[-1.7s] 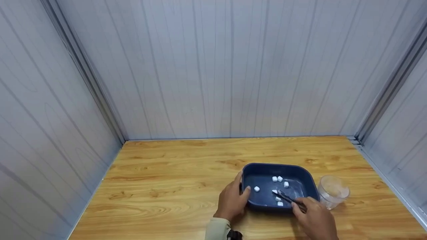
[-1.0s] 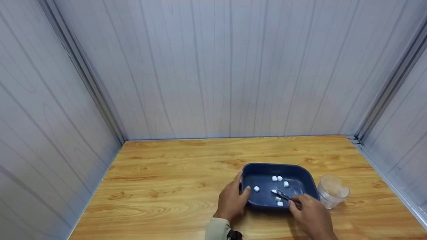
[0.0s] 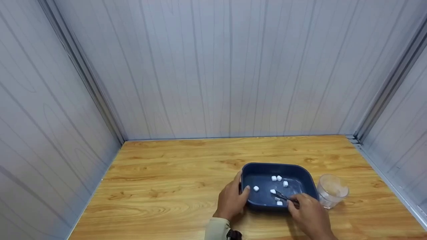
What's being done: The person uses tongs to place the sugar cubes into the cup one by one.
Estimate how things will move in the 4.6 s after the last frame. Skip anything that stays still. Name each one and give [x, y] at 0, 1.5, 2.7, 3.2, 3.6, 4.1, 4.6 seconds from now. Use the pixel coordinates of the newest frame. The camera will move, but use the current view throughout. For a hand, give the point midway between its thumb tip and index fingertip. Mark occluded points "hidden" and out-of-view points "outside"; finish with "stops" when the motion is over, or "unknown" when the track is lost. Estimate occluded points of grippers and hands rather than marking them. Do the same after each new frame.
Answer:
metal tongs: [286, 197] [286, 197] [291, 197] [297, 196] [301, 195] [307, 194] [315, 192]
white sugar cube: [273, 191] [273, 190] [278, 188] [284, 187] [287, 185] [292, 183] [299, 180]
right hand: [287, 200] [288, 200] [295, 198] [302, 198] [305, 197] [310, 196] [318, 194]

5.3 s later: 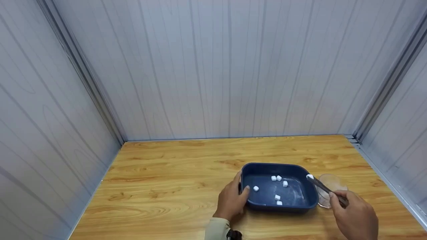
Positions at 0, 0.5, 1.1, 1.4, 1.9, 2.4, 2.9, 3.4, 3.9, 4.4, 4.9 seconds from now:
metal tongs: [326, 189] [332, 190] [337, 191] [339, 192] [343, 194] stops
white sugar cube: [310, 177] [315, 177] [320, 177] [323, 179] [326, 180] [326, 184] [326, 184] [327, 185] [323, 201] stops
right hand: [331, 193] [335, 193] [341, 195] [344, 196] [348, 198] stops

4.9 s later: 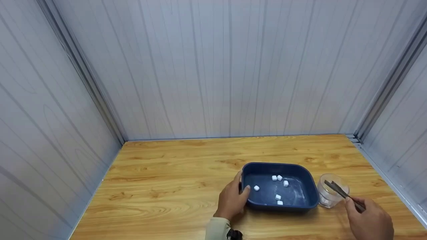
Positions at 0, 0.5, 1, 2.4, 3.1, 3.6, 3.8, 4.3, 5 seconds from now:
metal tongs: [344, 194] [342, 191] [335, 189] [302, 197] [295, 200] [293, 200] stops
right hand: [347, 198] [347, 196] [340, 194] [306, 199] [299, 201] [297, 202] stops

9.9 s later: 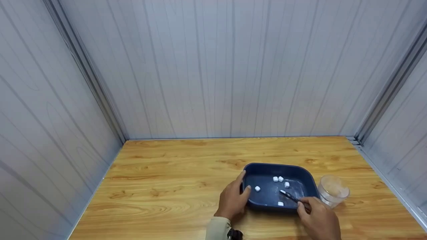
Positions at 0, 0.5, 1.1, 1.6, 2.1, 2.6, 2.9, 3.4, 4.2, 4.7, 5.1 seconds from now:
metal tongs: [295, 199] [296, 199] [298, 198] [300, 198] [302, 198] [305, 197] [306, 196] [309, 195] [317, 193] [325, 191] [331, 190]
white sugar cube: [283, 192] [284, 191] [286, 190] [288, 189] [290, 188] [291, 187] [292, 186] [295, 185] [303, 181] [311, 178] [316, 176]
right hand: [297, 201] [299, 200] [301, 199] [303, 198] [305, 198] [307, 198] [308, 198] [312, 197] [321, 195] [330, 194] [335, 193]

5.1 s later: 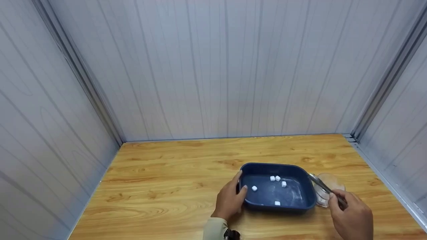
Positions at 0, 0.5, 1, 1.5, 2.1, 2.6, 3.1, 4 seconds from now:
metal tongs: [327, 189] [339, 189] [341, 191] [339, 192] [338, 195] [338, 192] [329, 189] [312, 190]
white sugar cube: [312, 175] [323, 177] [327, 179] [326, 181] [324, 198] hidden hidden hidden
right hand: [331, 192] [344, 193] [346, 195] [344, 197] [342, 198] [343, 197] [334, 193] [317, 193]

